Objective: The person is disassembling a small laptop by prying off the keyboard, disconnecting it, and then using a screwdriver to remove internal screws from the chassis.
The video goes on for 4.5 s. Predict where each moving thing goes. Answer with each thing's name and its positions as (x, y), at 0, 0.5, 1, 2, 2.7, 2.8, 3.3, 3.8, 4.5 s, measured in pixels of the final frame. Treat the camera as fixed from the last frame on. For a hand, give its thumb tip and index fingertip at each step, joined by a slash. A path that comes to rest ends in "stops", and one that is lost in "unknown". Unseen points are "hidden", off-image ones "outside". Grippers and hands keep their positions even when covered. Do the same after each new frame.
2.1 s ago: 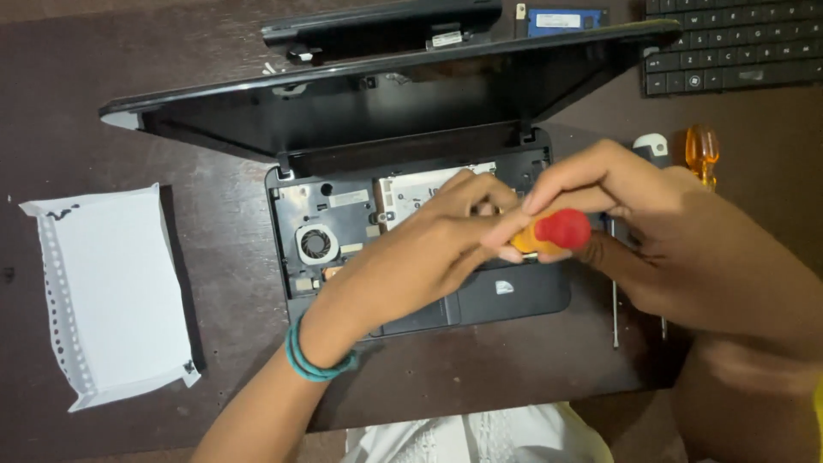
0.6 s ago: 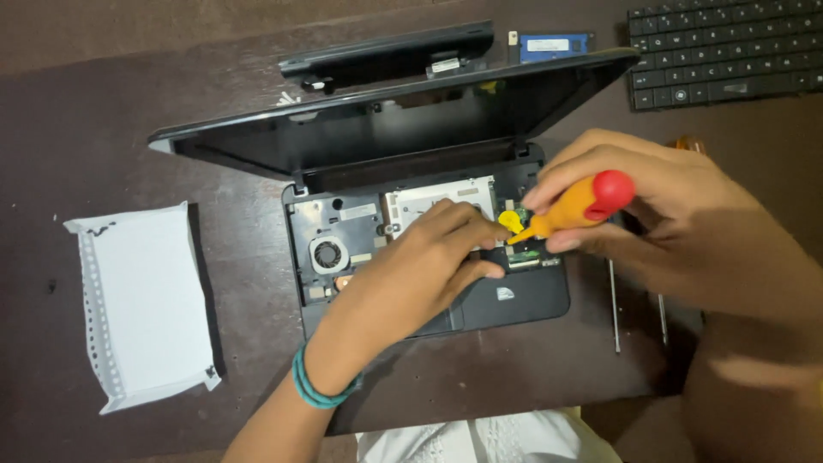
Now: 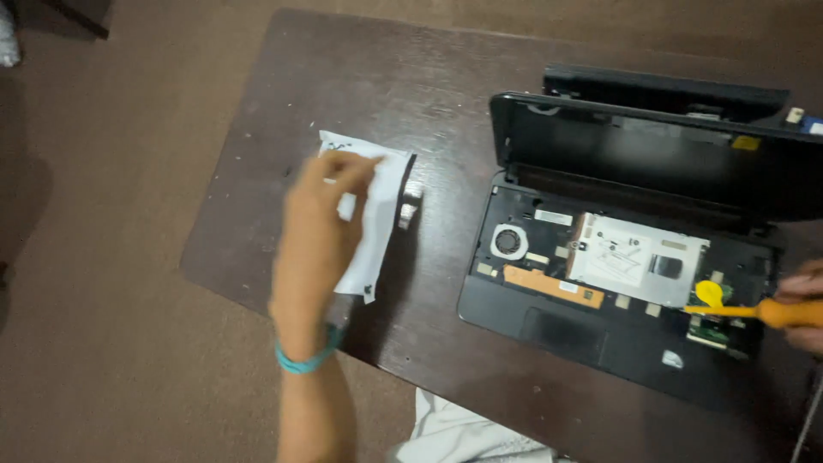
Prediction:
orange screwdriver with red cap: (778, 313) (748, 311) outside outside outside outside outside outside outside
left hand: (370, 190)/(392, 156) (323, 145)/(340, 129) (424, 183)/(446, 167) (720, 293)/(733, 273) (732, 296)/(785, 265) (736, 292)/outside (785, 287)/(814, 297) (764, 290)/(803, 289) (808, 309)/(800, 301)
right hand: (777, 329)/(778, 271) (750, 320)/(746, 283) (814, 331)/(810, 286) outside outside outside outside/(822, 310) outside outside

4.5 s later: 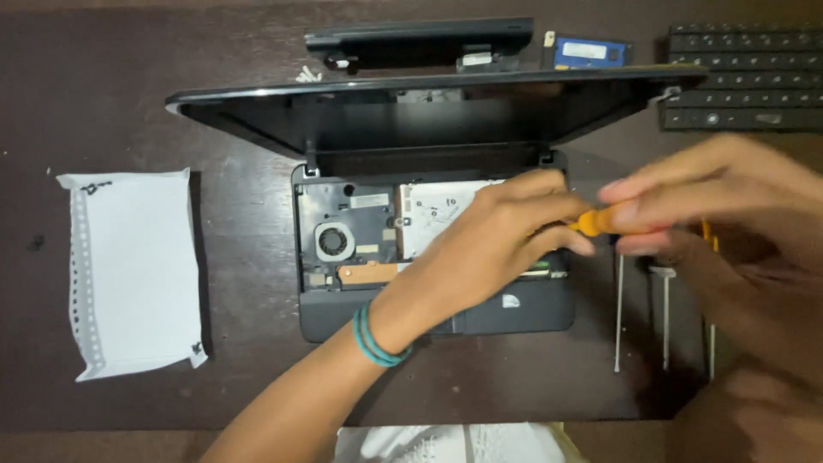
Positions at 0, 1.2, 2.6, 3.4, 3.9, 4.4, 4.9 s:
orange screwdriver with red cap: (604, 221) (625, 219) (619, 212) (641, 221) (623, 183) (628, 175) (594, 188)
left hand: (591, 242)/(587, 233) (602, 235)/(562, 231) (87, 216)/(74, 180) (67, 207)/(80, 183) (589, 358)/(575, 374) (616, 326)/(609, 342) (537, 224)/(557, 199)
right hand: (626, 236)/(636, 213) (590, 263)/(582, 205) (615, 230)/(609, 186) (617, 235)/(604, 193) (581, 207)/(611, 157) (580, 196)/(610, 150) (557, 206)/(613, 177)

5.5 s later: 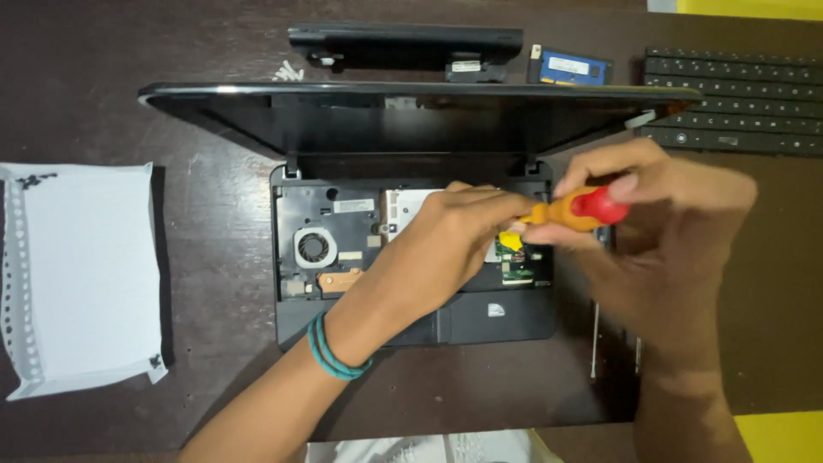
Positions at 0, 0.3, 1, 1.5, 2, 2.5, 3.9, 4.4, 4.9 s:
orange screwdriver with red cap: (572, 211) (568, 206) (569, 198) (583, 196) (552, 205) (576, 189) (650, 186) (602, 195) (572, 200)
left hand: (492, 224)/(528, 227) (532, 231)/(546, 203) (519, 207)/(543, 189) (535, 224)/(537, 220) (536, 230)/(524, 209) (533, 223)/(549, 190) (121, 215)/(110, 210) outside outside
right hand: (527, 234)/(611, 190) (571, 216)/(601, 180) (546, 224)/(556, 160) (544, 213)/(569, 163) (528, 214)/(534, 199) (543, 210)/(562, 162) (626, 189)/(659, 141) unknown

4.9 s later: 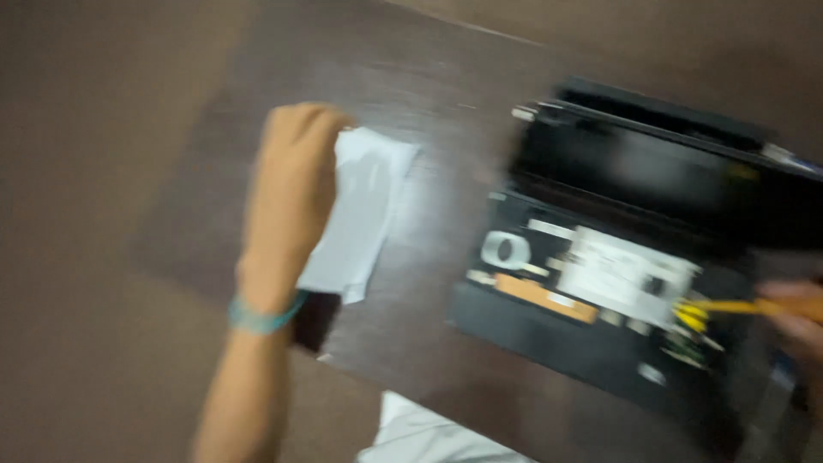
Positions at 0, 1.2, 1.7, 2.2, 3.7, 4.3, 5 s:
orange screwdriver with red cap: (772, 307) (596, 387) (598, 376) (623, 446) (752, 377) (765, 347) (760, 346)
small black laptop: (607, 264) (602, 291) (596, 302) (568, 283) (590, 270) (590, 262) (601, 262)
left hand: (337, 151)/(357, 139) (574, 356)/(565, 299) (566, 372)/(554, 304) (556, 382)/(538, 313) (537, 327)/(560, 318) (535, 299)/(520, 208) (494, 208)/(483, 211)
right hand: (790, 323)/outside (594, 406)/(590, 342) (585, 393)/(589, 341) (596, 451)/(627, 364) (733, 367)/(734, 365) (737, 342)/(740, 369) (731, 333)/(743, 301)

